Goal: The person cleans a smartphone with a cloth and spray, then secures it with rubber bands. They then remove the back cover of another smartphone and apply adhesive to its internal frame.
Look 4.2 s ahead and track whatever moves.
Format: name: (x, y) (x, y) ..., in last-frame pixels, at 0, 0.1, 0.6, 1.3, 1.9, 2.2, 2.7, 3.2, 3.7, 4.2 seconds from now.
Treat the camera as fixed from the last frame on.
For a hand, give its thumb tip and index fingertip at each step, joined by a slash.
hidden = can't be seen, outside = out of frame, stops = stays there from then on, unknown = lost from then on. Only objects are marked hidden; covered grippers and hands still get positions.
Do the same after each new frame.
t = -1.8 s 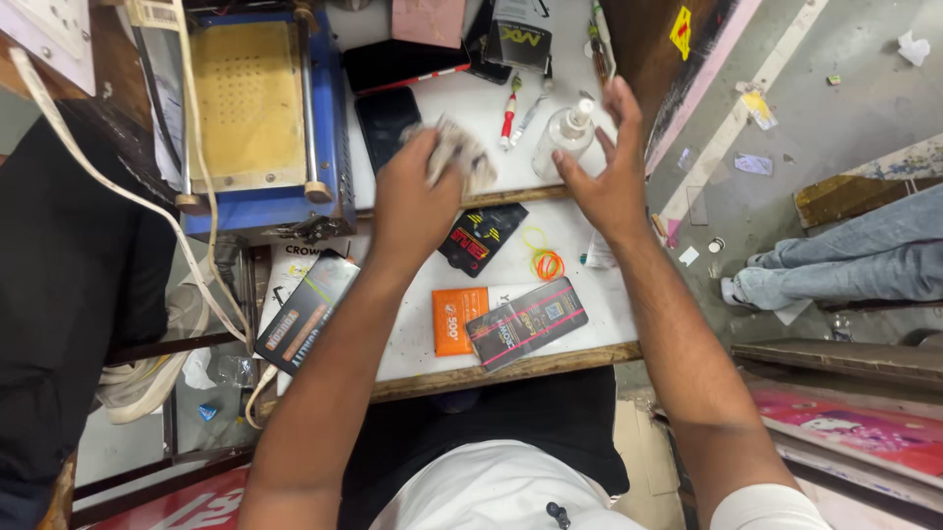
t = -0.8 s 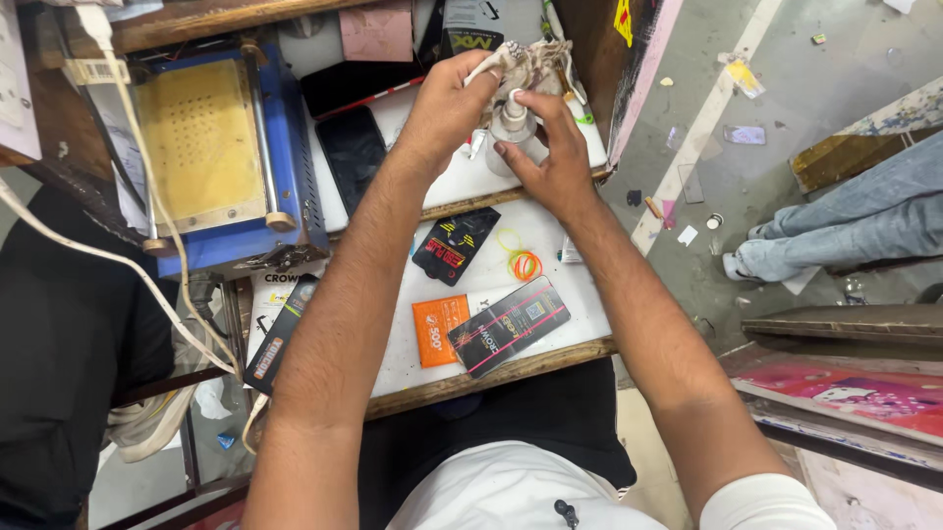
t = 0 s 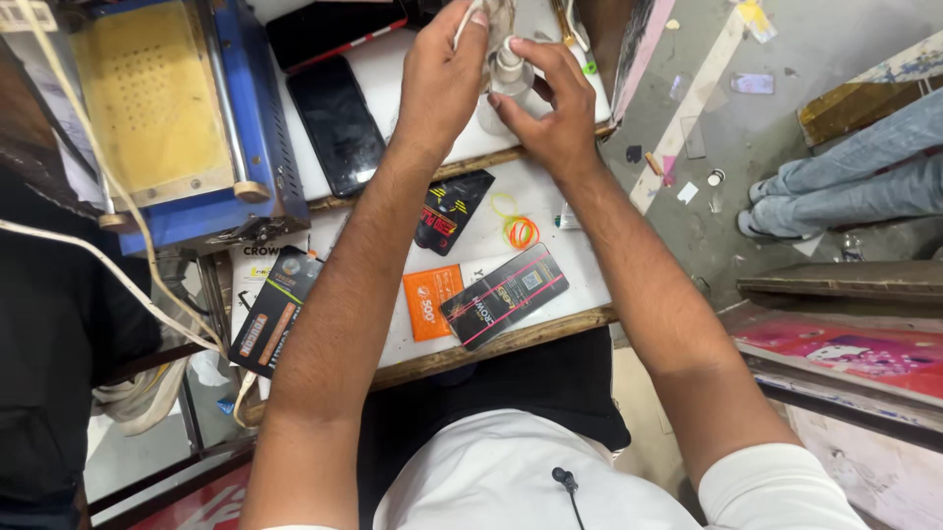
clear spray bottle: (505, 88) (505, 84) (505, 87) (446, 95) stops
stained beige cloth: (492, 24) (488, 21) (487, 21) (264, 355) (457, 368) (472, 347) (458, 320) (471, 317) (489, 333) (495, 347)
smartphone with Crown card and pink rubber bands: (504, 296) (504, 296) (504, 296) (491, 304) (496, 276) (506, 256) (495, 297) (513, 279) (532, 248) (527, 241)
left hand: (479, 14)/(491, 5) (477, 14)/(486, 13) (477, 20)/(488, 15) (218, 369)/(231, 354) (467, 342)/(446, 330) (471, 289)/(466, 299) (468, 280)/(469, 295) (473, 266)/(464, 273) (487, 274)/(480, 276) (507, 334)/(487, 325)
right hand: (494, 98)/(514, 39) (493, 100)/(515, 32) (496, 97)/(518, 38) (507, 320)/(460, 275) (494, 265)/(476, 233) (505, 259)/(495, 222) (491, 280)/(487, 235) (504, 261)/(501, 226) (526, 227)/(524, 207) (537, 221)/(515, 218)

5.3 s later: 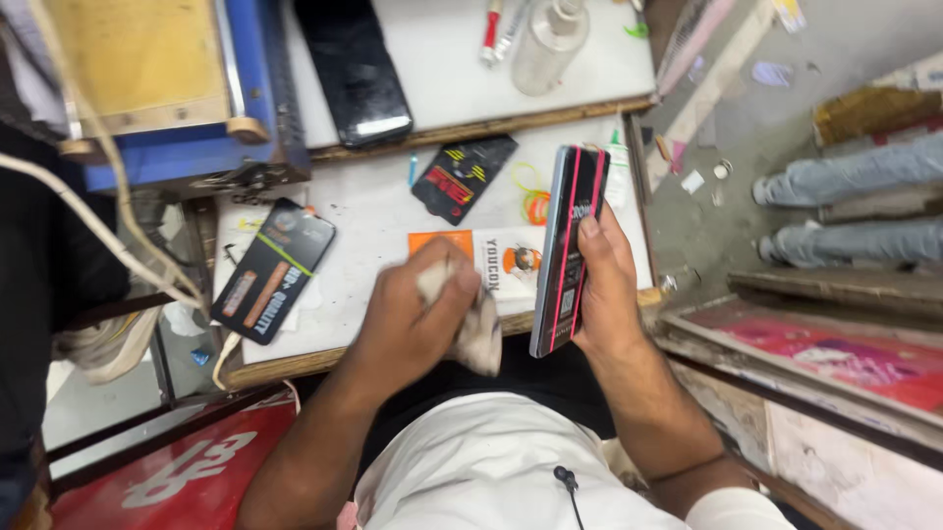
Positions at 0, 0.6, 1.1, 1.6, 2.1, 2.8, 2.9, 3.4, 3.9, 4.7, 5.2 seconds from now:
stained beige cloth: (467, 317) (524, 341) (528, 351) (506, 374) (524, 324) (520, 340) (531, 363) (406, 226) (436, 340) (486, 321) (475, 324)
smartphone with Crown card and pink rubber bands: (569, 250) (572, 236) (579, 238) (598, 237) (574, 256) (546, 358) (567, 321) (503, 308) (519, 305) (514, 273) (531, 299)
left hand: (473, 273)/(469, 287) (535, 318)/(523, 321) (546, 328)/(531, 319) (526, 358)/(520, 334) (538, 289)/(513, 293) (516, 271)/(520, 290) (543, 304)/(535, 320) (382, 141)/(401, 169) (471, 278)/(464, 277) (482, 260)/(486, 274) (490, 318)/(498, 297)
right hand: (589, 220)/(566, 181) (582, 222)/(569, 187) (596, 215)/(581, 173) (625, 207)/(595, 178) (584, 250)/(582, 199) (553, 334)/(550, 296) (576, 302)/(567, 277) (511, 298)/(508, 254) (523, 294)/(524, 240) (518, 254)/(515, 213) (533, 299)/(528, 264)

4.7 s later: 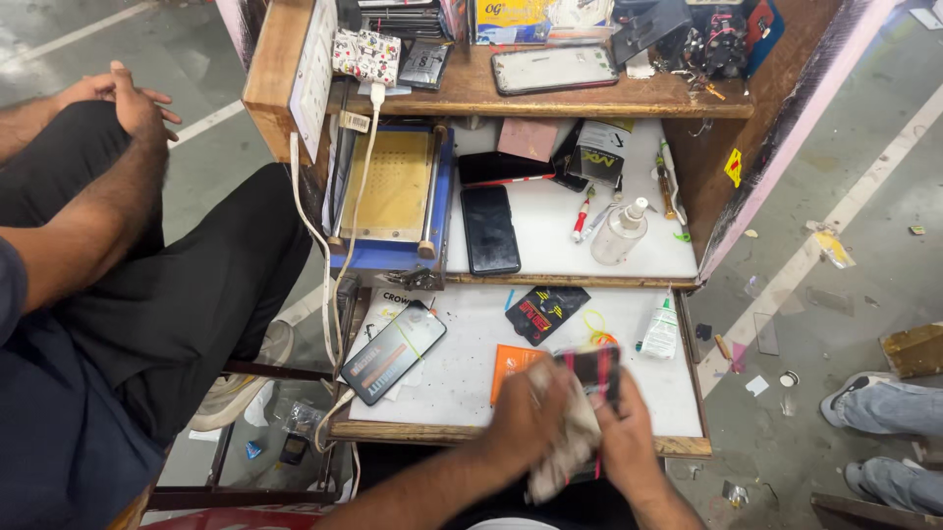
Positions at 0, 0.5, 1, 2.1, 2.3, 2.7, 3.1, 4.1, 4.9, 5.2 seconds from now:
stained beige cloth: (563, 434) (556, 428) (551, 417) (582, 383) (588, 384) (614, 381) (548, 413) (509, 405) (525, 403) (554, 409)
smartphone with Crown card and pink rubber bands: (586, 412) (602, 422) (598, 369) (617, 389) (627, 387) (637, 386) (621, 396) (643, 388) (652, 392) (651, 406)
orange and white Youcon card: (519, 368) (519, 368) (519, 368) (519, 368) (519, 368) (519, 368) (519, 368) (581, 396) (589, 423) (579, 392)
left hand: (568, 380)/(566, 397) (569, 424)/(576, 412) (547, 399)/(549, 397) (613, 395)/(598, 379) (612, 391)/(598, 374) (624, 383)/(609, 367) (571, 408)/(559, 392) (512, 399)/(521, 374) (530, 397)/(535, 374) (583, 397)/(578, 387)
right hand: (591, 395)/(592, 362) (603, 426)/(601, 396) (650, 381)/(643, 368) (629, 401)/(627, 387) (636, 391)/(635, 379) (635, 392)/(634, 383) (647, 396)/(647, 385) (693, 375)/(680, 364) (701, 387)/(692, 359) (700, 403)/(692, 386)

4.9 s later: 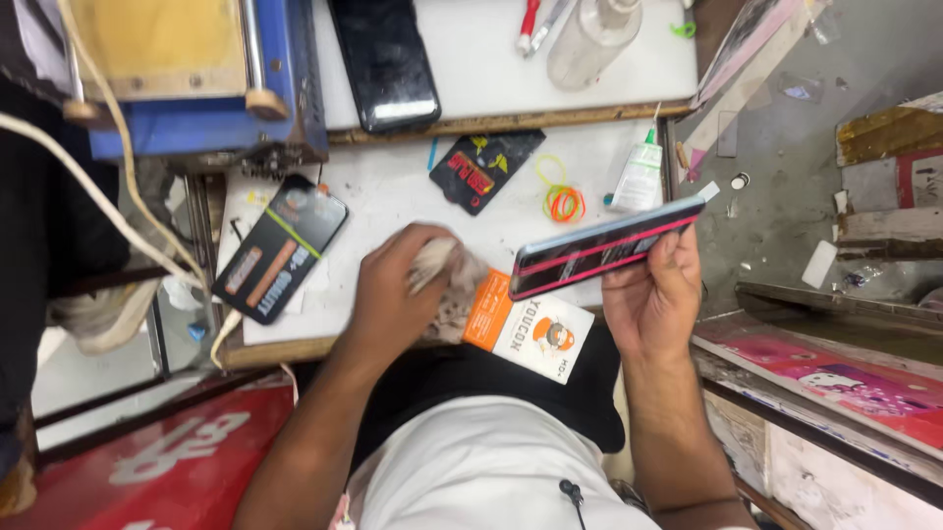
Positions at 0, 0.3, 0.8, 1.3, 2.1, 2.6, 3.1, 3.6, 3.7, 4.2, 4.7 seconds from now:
stained beige cloth: (446, 283) (481, 305) (503, 292) (461, 355) (482, 311) (442, 304) (458, 301) (468, 337) (493, 317) (468, 285) (500, 315)
smartphone with Crown card and pink rubber bands: (607, 246) (606, 267) (614, 271) (610, 280) (611, 265) (612, 254) (589, 255) (594, 236) (579, 244) (584, 261) (603, 253)
orange and white Youcon card: (528, 327) (509, 342) stops
left hand: (452, 273)/(455, 244) (519, 284)/(512, 267) (525, 278)/(507, 282) (493, 352)/(481, 325) (510, 308)/(509, 286) (479, 302)/(481, 282) (495, 292)/(497, 262) (485, 316)/(489, 295) (511, 320)/(509, 289) (491, 249)/(494, 255) (526, 327)/(527, 321)
right hand: (671, 237)/(662, 196) (669, 262)/(659, 235) (668, 275)/(661, 250) (669, 274)/(669, 249) (679, 251)/(671, 230) (689, 237)/(680, 197) (675, 231)/(668, 188) (599, 244)/(579, 234) (582, 250)/(560, 246) (580, 289)/(568, 262) (572, 285)/(578, 248)

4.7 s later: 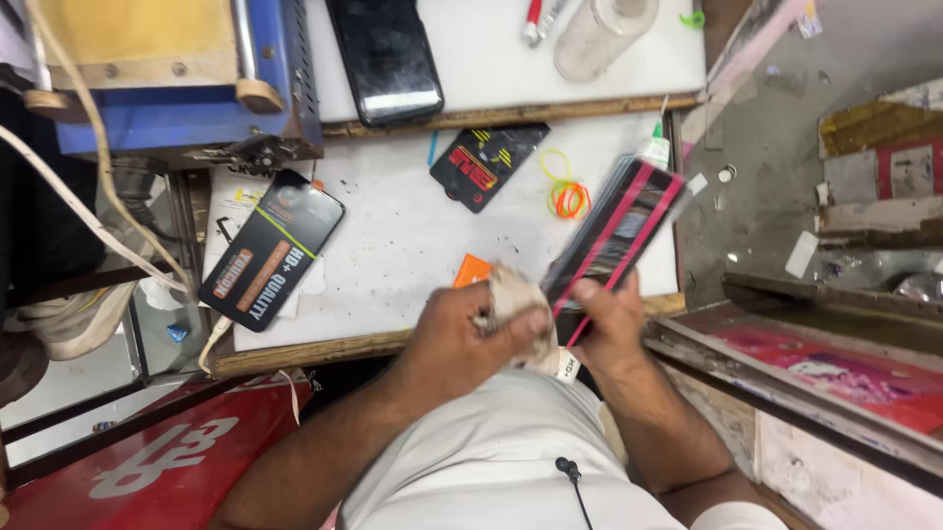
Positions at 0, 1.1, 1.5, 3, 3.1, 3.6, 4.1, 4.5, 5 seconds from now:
stained beige cloth: (516, 312) (487, 187) (467, 327) (529, 330) (525, 330) (513, 334) (525, 288) (534, 261) (540, 259)
smartphone with Crown card and pink rubber bands: (611, 250) (553, 301) (588, 287) (612, 253) (609, 254) (590, 274) (573, 285) (571, 282) (571, 274)
left hand: (543, 324)/(541, 318) (503, 115)/(501, 138) (487, 317)/(493, 311) (556, 336)/(529, 313) (553, 339)/(532, 317) (531, 326)/(523, 309) (537, 281)/(534, 278) (545, 252)/(541, 237) (555, 245)/(552, 245)
right hand: (582, 282)/(585, 245) (549, 333)/(532, 290) (603, 316)/(567, 281) (562, 293)/(596, 219) (573, 289)/(605, 214) (573, 305)/(601, 211) (567, 320)/(574, 225) (567, 309)/(572, 221) (560, 299)/(571, 207)

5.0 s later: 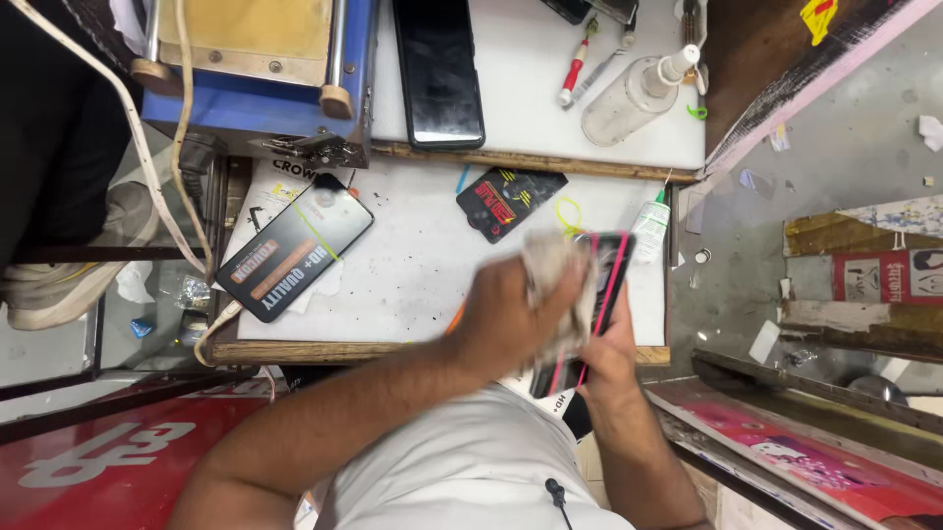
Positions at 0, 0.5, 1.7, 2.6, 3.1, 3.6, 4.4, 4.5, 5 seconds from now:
stained beige cloth: (560, 294) (496, 387) (540, 341) (514, 274) (527, 312) (543, 320) (447, 243) (439, 250) (439, 250)
smartphone with Crown card and pink rubber bands: (584, 314) (630, 289) (632, 281) (605, 331) (590, 335) (609, 300) (627, 276) (612, 272) (523, 305)
left hand: (577, 283)/(572, 283) (522, 399)/(525, 378) (556, 331)/(553, 319) (544, 272)/(536, 270) (570, 309)/(564, 280) (564, 320)/(545, 296) (509, 307)/(501, 242) (548, 352)/(528, 278) (508, 258)/(512, 211)
right hand: (573, 334)/(588, 252) (633, 306)/(626, 260) (602, 304)/(655, 237) (579, 355)/(639, 275) (549, 363)/(565, 305) (576, 320)/(631, 252) (617, 293)/(647, 234) (600, 288)/(626, 239) (588, 349)/(551, 282)

